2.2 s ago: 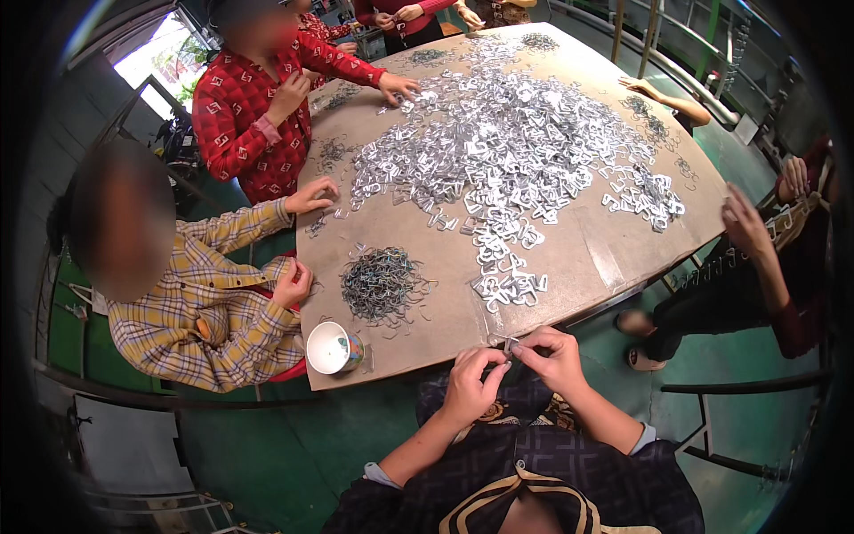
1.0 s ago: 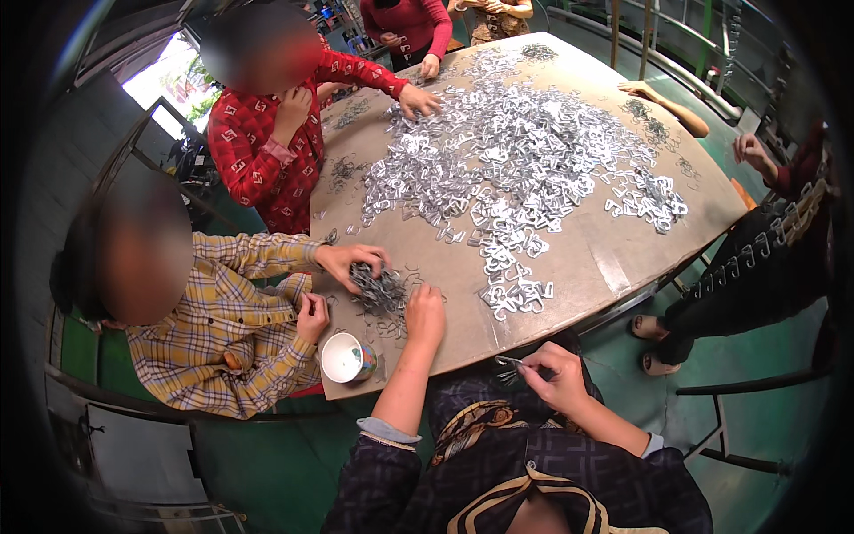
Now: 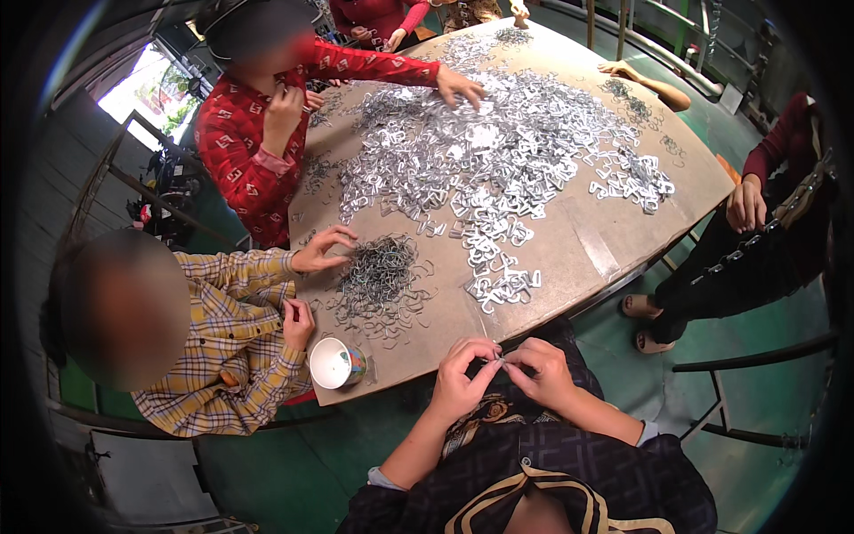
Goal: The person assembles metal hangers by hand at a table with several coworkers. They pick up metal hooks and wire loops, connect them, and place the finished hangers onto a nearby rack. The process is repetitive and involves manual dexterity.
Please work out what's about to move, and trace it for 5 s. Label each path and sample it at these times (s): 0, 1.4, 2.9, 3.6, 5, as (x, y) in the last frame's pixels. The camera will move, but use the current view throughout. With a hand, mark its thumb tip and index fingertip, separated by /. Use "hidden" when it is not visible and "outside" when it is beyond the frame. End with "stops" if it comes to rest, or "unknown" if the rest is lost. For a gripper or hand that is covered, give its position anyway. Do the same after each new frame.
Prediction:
chain of linked metal hooks: (499, 362) (512, 365) (508, 362) (507, 360) (512, 373)
left hand: (495, 363)/(491, 359) (511, 370)/(509, 366) (431, 302)/(430, 300) (495, 364)/(492, 360) (512, 377)/(508, 374)
right hand: (508, 367)/(508, 362) (529, 325)/(526, 300) (523, 367)/(515, 348) (516, 368)/(514, 346) (506, 295)/(499, 279)

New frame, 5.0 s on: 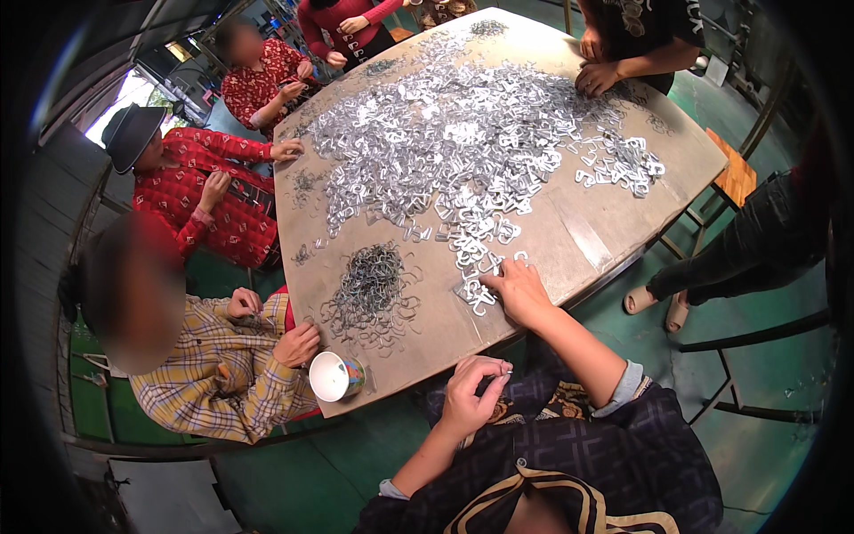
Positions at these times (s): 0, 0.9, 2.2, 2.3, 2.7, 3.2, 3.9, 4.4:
chain of linked metal hooks: (504, 372) (508, 367) (492, 353) (492, 354) stops
flat silver metal hook: hidden (510, 304) (496, 348) (497, 348) hidden hidden hidden hidden
left hand: (504, 377)/(500, 374) (505, 372)/(501, 370) (496, 367)/(493, 361) (477, 360)/(474, 354) (406, 309)/(405, 304) (407, 310)/(406, 311) (431, 318)/(429, 315) (444, 323)/(443, 324)
right hand: (497, 293)/(489, 277) (517, 300)/(513, 296) (504, 352)/(509, 346) (504, 353)/(509, 346) (505, 358)/(509, 351) (503, 363)/(507, 356) stops

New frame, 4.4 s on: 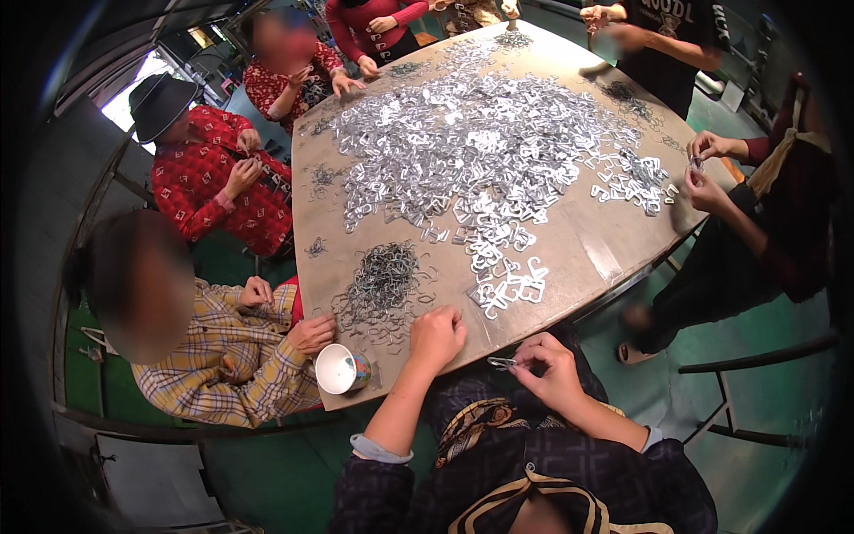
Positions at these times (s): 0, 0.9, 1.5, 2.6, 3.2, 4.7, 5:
flat silver metal hook: hidden hidden (541, 304) (503, 344) hidden hidden hidden
left hand: (456, 325)/(454, 326) (501, 371)/(500, 368) (508, 375)/(506, 371) (509, 365)/(507, 359) (426, 302)/(426, 299) (498, 372)/(499, 367) (497, 371)/(501, 366)
right hand: (513, 370)/(518, 362) (541, 307)/(544, 294) (543, 311)/(542, 297) (516, 351)/(509, 337) (518, 356)/(512, 336) (538, 281)/(537, 266) (544, 278)/(540, 269)

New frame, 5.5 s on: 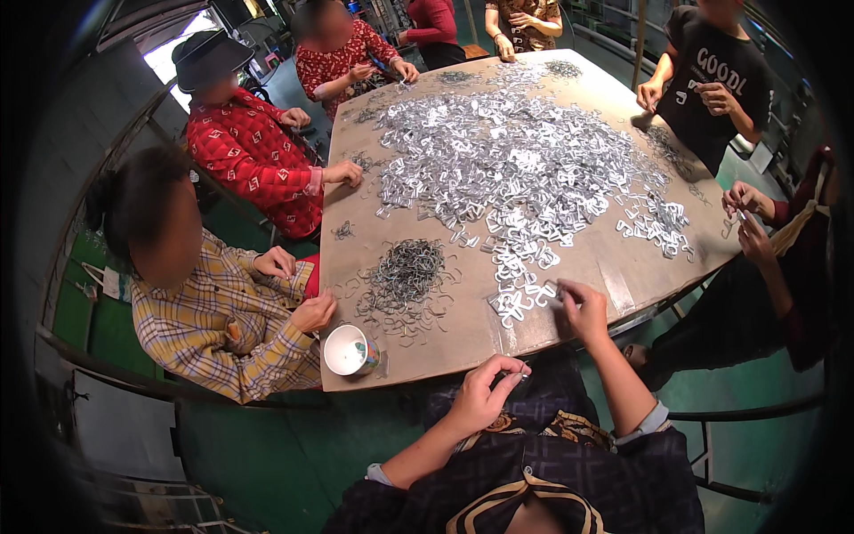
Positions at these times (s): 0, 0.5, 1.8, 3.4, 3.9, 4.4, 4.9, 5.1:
chain of linked metal hooks: (523, 374) (515, 358) (515, 354) (675, 321) (772, 385) hidden hidden hidden
flat silver metal hook: (560, 296) (518, 345) hidden hidden hidden hidden hidden hidden
left hand: (515, 375)/(516, 371) (509, 370)/(507, 365) (433, 307)/(430, 307) (469, 320)/(466, 314) (461, 321)/(459, 317) (465, 310)/(460, 302) (454, 303)/(451, 299) (450, 285)/(448, 282)
right hand: (563, 296)/(559, 283) (529, 356)/(525, 333) (527, 362)/(529, 331) (757, 274)/(797, 226) unknown

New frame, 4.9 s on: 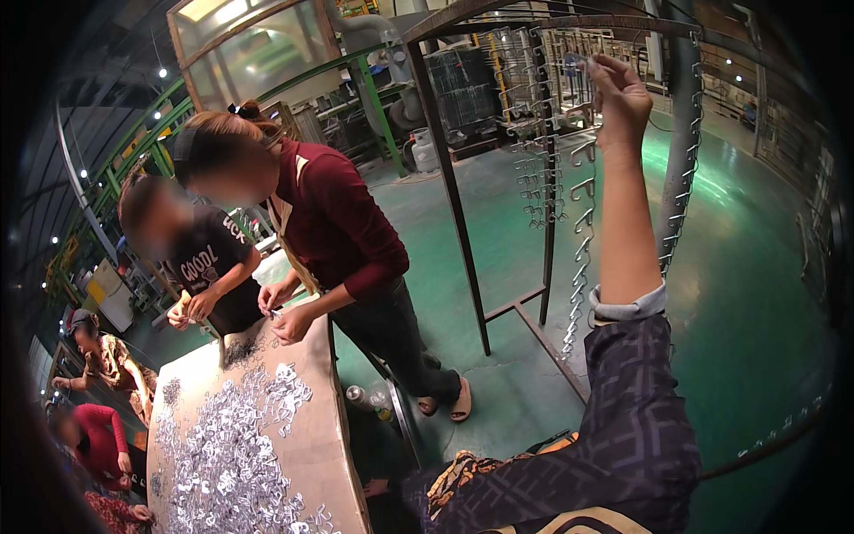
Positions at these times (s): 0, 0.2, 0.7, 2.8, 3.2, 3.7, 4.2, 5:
chain of linked metal hooks: (582, 214) (628, 195) (682, 175) (697, 193) (691, 201) (697, 205) (692, 209) (689, 210)
right hand: (592, 61)/(596, 55) (643, 44)/(646, 40) (689, 27)/(693, 24) (669, 311)/(671, 308) (637, 318)/(644, 308) (645, 315)/(650, 310) (640, 308)/(641, 301) (630, 322)/(637, 326)

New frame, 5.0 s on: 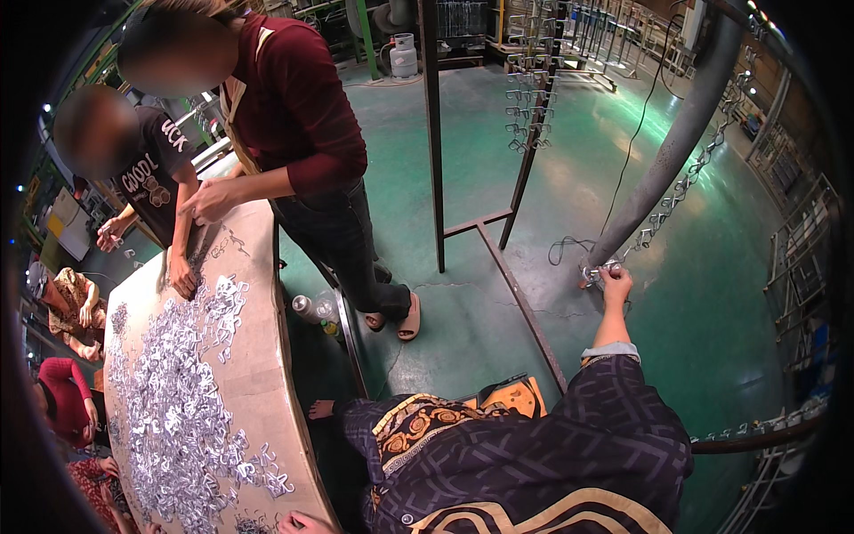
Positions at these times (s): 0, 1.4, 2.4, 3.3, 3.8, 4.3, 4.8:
silver hook with wire loop: hidden (611, 272) (357, 345) (325, 477) (335, 489) (340, 487) (343, 485)
left hand: (289, 510)/(283, 512) (289, 511)/(284, 514) (301, 510)/(299, 511) (335, 483)/(328, 484) (341, 491)/(335, 493) (347, 489)/(340, 491) (349, 486)/(343, 488)
right hand: (602, 269)/(608, 275) (601, 269)/(610, 271) (361, 343)/(364, 336) (340, 478)/(315, 478) (299, 469)/(282, 471) (299, 465)/(290, 466) (304, 470)/(292, 464)

